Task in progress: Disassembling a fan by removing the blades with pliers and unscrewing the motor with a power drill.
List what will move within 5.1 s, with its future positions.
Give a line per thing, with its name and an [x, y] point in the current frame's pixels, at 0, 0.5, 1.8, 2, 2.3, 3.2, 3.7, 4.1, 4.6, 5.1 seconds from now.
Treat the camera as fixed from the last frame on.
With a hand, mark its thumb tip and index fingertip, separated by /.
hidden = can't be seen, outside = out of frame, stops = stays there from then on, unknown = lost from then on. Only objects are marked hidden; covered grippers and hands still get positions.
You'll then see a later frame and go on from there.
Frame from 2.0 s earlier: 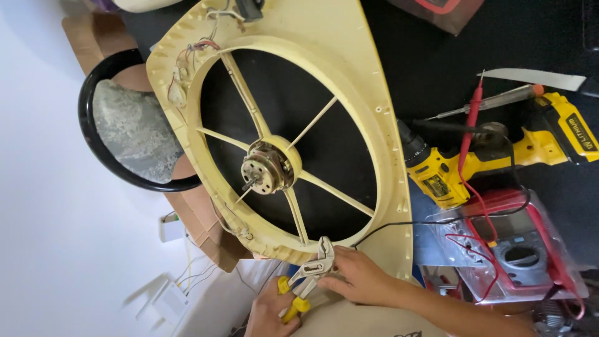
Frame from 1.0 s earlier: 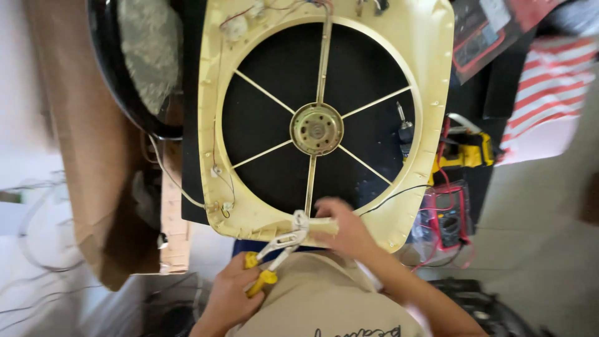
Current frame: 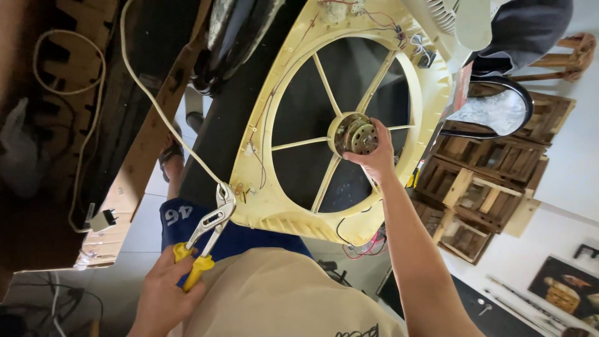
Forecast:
yellow-handled pliers: [204, 236] [199, 232] [324, 242] [364, 254] [419, 262] [424, 111] [438, 105] [452, 100] [469, 131] [469, 131]
left hand: [204, 280]/[199, 262] [200, 278]/[196, 257] [286, 271]/[300, 263] [335, 278]/[336, 273] [376, 285]/[375, 269] [347, 278]/[338, 269] [345, 271]/[333, 268] [339, 253]/[330, 242] [340, 237]/[336, 228] [346, 247]/[339, 238]
right hand: [345, 153]/[369, 122] [345, 153]/[367, 122] [341, 285]/[332, 232] [389, 288]/[379, 247] [428, 259]/[417, 259] [428, 100]/[439, 96] [436, 79]/[446, 81] [446, 93]/[462, 96] [430, 183]/[427, 180] [400, 183]/[399, 181]

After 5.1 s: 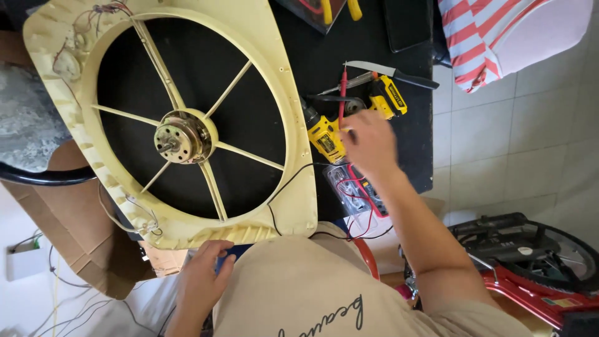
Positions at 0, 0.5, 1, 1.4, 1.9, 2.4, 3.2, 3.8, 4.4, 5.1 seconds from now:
yellow cordless drill: [335, 133] [358, 117] [349, 117] [346, 100] [346, 170] [358, 179] [198, 311] [86, 287] [65, 202] [77, 167]
left hand: [230, 258]/[231, 248] [241, 266]/[244, 254] [240, 272]/[242, 261] [243, 270]/[245, 258] [243, 272]/[248, 261] [257, 273]/[258, 264] [224, 298]/[212, 266] [104, 287]/[103, 263] [78, 216]/[81, 190] [74, 187]/[77, 170]
right hand: [338, 132]/[340, 127] [312, 124]/[314, 115] [310, 96]/[329, 84] [343, 88]/[354, 71] [374, 179]/[372, 138] [374, 215]/[392, 155] [220, 298]/[209, 269] [196, 214]/[202, 195] [189, 161]/[203, 129] [188, 164]/[203, 129]

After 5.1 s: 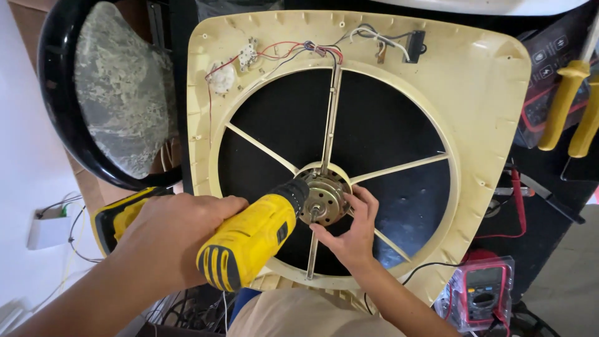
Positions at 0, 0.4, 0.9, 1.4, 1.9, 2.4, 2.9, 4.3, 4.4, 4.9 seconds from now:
yellow cordless drill: [245, 236] [249, 235] [258, 237] [262, 235] [262, 233] [264, 241] [213, 213] [206, 300] [193, 323] [192, 306]
left hand: [238, 260]/[236, 233] [243, 257]/[237, 233] [256, 264]/[242, 235] [247, 256]/[241, 235] [254, 263]/[247, 234] [252, 263]/[247, 233] [203, 187]/[218, 216] [215, 319]/[216, 295] outside/[207, 313] [205, 331]/[205, 296]
right hand: [313, 224]/[345, 195] [313, 224]/[346, 194] [315, 226]/[347, 195] [315, 225]/[347, 194] [315, 226]/[348, 195] [316, 225]/[348, 196] [310, 225]/[343, 192] [294, 273]/[302, 259] [302, 257]/[315, 239] [318, 212]/[348, 182]

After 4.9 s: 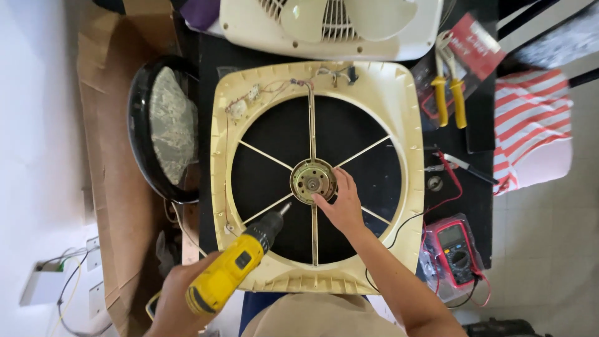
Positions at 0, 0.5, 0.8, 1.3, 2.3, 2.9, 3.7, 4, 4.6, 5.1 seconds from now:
yellow cordless drill: [226, 270] [254, 200] [259, 188] [263, 183] [279, 178] [267, 162] [280, 169] [281, 166] [276, 168] [271, 177]
left hand: [239, 289]/[236, 262] [252, 213]/[259, 194] [259, 200]/[261, 187] [264, 191]/[262, 184] [271, 189]/[263, 177] [262, 173]/[261, 171] [267, 178]/[259, 168] [264, 171]/[257, 164] [258, 172]/[254, 165] [260, 186]/[252, 173]

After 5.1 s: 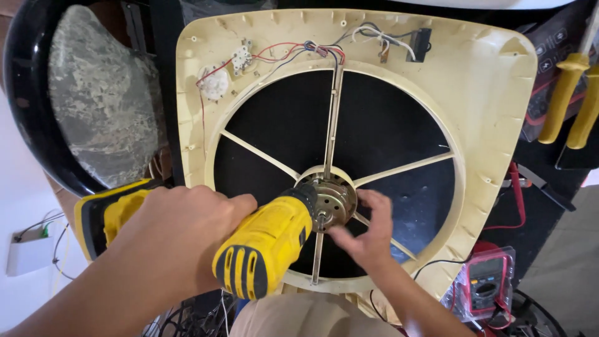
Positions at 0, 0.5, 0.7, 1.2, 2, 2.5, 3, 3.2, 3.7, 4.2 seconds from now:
yellow cordless drill: [258, 240] [245, 236] [227, 240] [208, 262] [188, 276] [192, 279] [195, 294] [228, 316] [311, 297] [330, 292]
left hand: [239, 258]/[229, 232] [214, 269]/[228, 237] [212, 277]/[229, 229] [190, 298]/[221, 240] [190, 312]/[204, 251] [197, 312]/[208, 254] [194, 323]/[218, 267] [226, 336]/[251, 276] outside/[296, 290] [328, 328]/[314, 293]
right hand: [332, 224]/[358, 194] [324, 178]/[315, 179] [318, 180]/[315, 182] [314, 172]/[308, 183] [322, 175]/[317, 183] [324, 178]/[323, 184] [363, 160]/[366, 165] [379, 194]/[386, 198] [338, 221]/[351, 196] [336, 230]/[349, 201]

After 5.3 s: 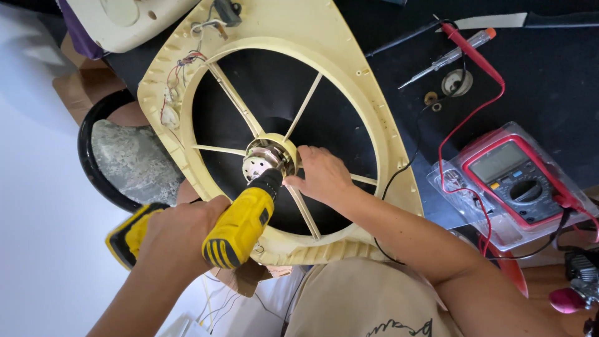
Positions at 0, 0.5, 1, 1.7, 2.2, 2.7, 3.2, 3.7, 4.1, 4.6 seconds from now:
yellow cordless drill: [236, 225] [232, 229] [217, 241] [208, 287] [232, 268] [245, 256] [246, 256] [245, 251] [237, 244] [239, 255]
left hand: [220, 243]/[221, 225] [241, 254]/[217, 230] [220, 273]/[212, 237] [224, 316]/[215, 280] [235, 285]/[236, 257] [247, 276]/[243, 251] [251, 276]/[244, 253] [251, 273]/[242, 250] [244, 266]/[239, 250] [252, 271]/[240, 256]
right hand: [285, 182]/[298, 159] [288, 169]/[283, 157] [287, 163]/[282, 161] [298, 155]/[295, 161] [301, 173]/[301, 158] [297, 163]/[300, 158] [296, 165]/[301, 162] [297, 164]/[301, 162] [298, 165]/[302, 164] [286, 194]/[284, 184]

